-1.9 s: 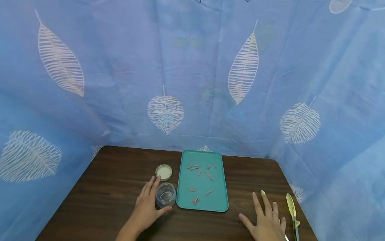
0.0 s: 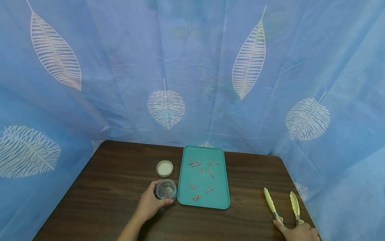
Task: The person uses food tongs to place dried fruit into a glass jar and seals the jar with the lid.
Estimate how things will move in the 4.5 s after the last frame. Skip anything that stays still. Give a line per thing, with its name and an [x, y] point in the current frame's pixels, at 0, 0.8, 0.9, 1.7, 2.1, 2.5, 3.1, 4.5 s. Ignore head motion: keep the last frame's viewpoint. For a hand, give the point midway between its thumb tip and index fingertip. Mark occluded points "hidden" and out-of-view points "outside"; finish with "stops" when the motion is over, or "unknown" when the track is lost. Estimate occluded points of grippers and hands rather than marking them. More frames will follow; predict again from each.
yellow-tipped metal tongs: hidden [272, 205] [269, 203] [238, 200] [228, 201] [223, 199] [221, 199] [199, 191]
dried fruit strip: [210, 189] [210, 189] [210, 189] [210, 189] [210, 189] [210, 189] [210, 189] [185, 180]

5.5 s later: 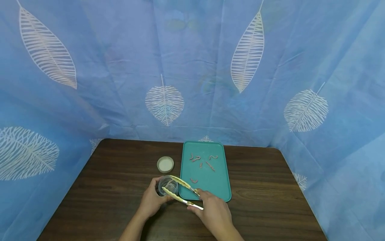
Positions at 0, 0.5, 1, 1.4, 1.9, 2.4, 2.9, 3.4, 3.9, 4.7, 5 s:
yellow-tipped metal tongs: [183, 192] [185, 191] [201, 189] [209, 195] [212, 198] [214, 198] [214, 193] [206, 188] [190, 189] [184, 187] [188, 184]
small clump of dried fruit strips: [199, 192] [199, 192] [199, 192] [199, 192] [199, 192] [200, 190] [201, 182] [191, 178] [175, 181] [170, 187] hidden
right hand: [196, 200] [199, 199] [214, 197] [223, 203] [225, 206] [226, 206] [228, 202] [218, 196] [204, 197] [199, 195] [203, 192]

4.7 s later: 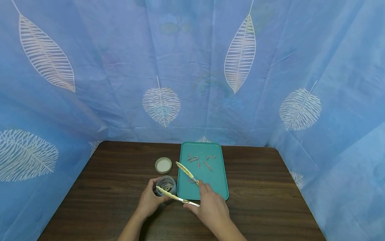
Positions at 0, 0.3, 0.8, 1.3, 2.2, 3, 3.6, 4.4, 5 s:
yellow-tipped metal tongs: [181, 186] [185, 183] [198, 180] [201, 188] [203, 190] [197, 187] [187, 192] [184, 194] [187, 190]
curved dried fruit strip: [191, 181] [191, 181] [191, 181] [191, 181] [191, 181] [184, 176] [171, 180] [168, 186] hidden
right hand: [196, 194] [199, 191] [210, 189] [214, 195] [215, 200] [209, 197] [199, 201] [196, 202] [201, 197]

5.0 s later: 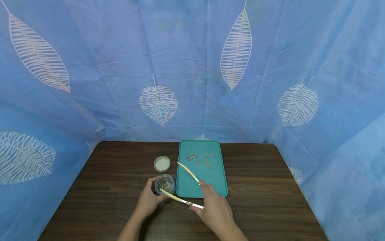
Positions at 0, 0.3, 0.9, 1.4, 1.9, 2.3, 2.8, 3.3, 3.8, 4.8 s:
yellow-tipped metal tongs: [185, 188] [199, 178] [215, 176] [216, 178] [218, 177] [218, 177] [219, 177] [216, 177] [213, 177] [194, 183]
long dried fruit strip: [207, 163] [207, 163] [207, 163] [207, 163] [207, 163] [206, 164] [207, 164] [203, 164] [200, 163] [177, 168]
right hand: [199, 195] [212, 185] [227, 183] [230, 187] [230, 186] [230, 187] [230, 187] [227, 187] [224, 187] [207, 193]

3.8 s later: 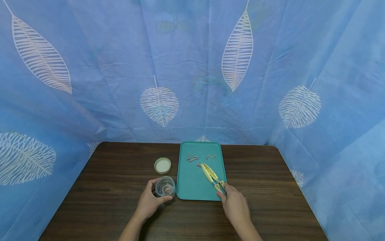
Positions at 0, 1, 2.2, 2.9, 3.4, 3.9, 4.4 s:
yellow-tipped metal tongs: [214, 179] [195, 184] [184, 195] [200, 181] [207, 176] stops
long dried fruit strip: [201, 165] [177, 170] [168, 188] hidden hidden hidden hidden
right hand: [225, 189] [207, 195] [199, 203] [213, 190] [220, 184] [221, 182] [220, 181]

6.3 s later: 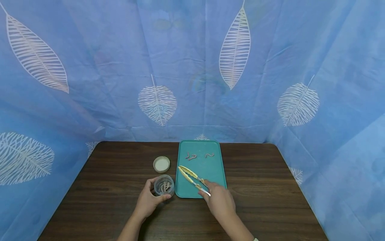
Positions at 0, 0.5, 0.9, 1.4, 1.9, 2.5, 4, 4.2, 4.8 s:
yellow-tipped metal tongs: [194, 179] [184, 185] [181, 189] [179, 190] [180, 187] [188, 181] [215, 164] stops
short dried fruit strip: [180, 167] [168, 173] [164, 178] [164, 184] hidden hidden hidden hidden hidden
right hand: [205, 187] [197, 193] [193, 196] [192, 197] [194, 195] [201, 189] [227, 172] stops

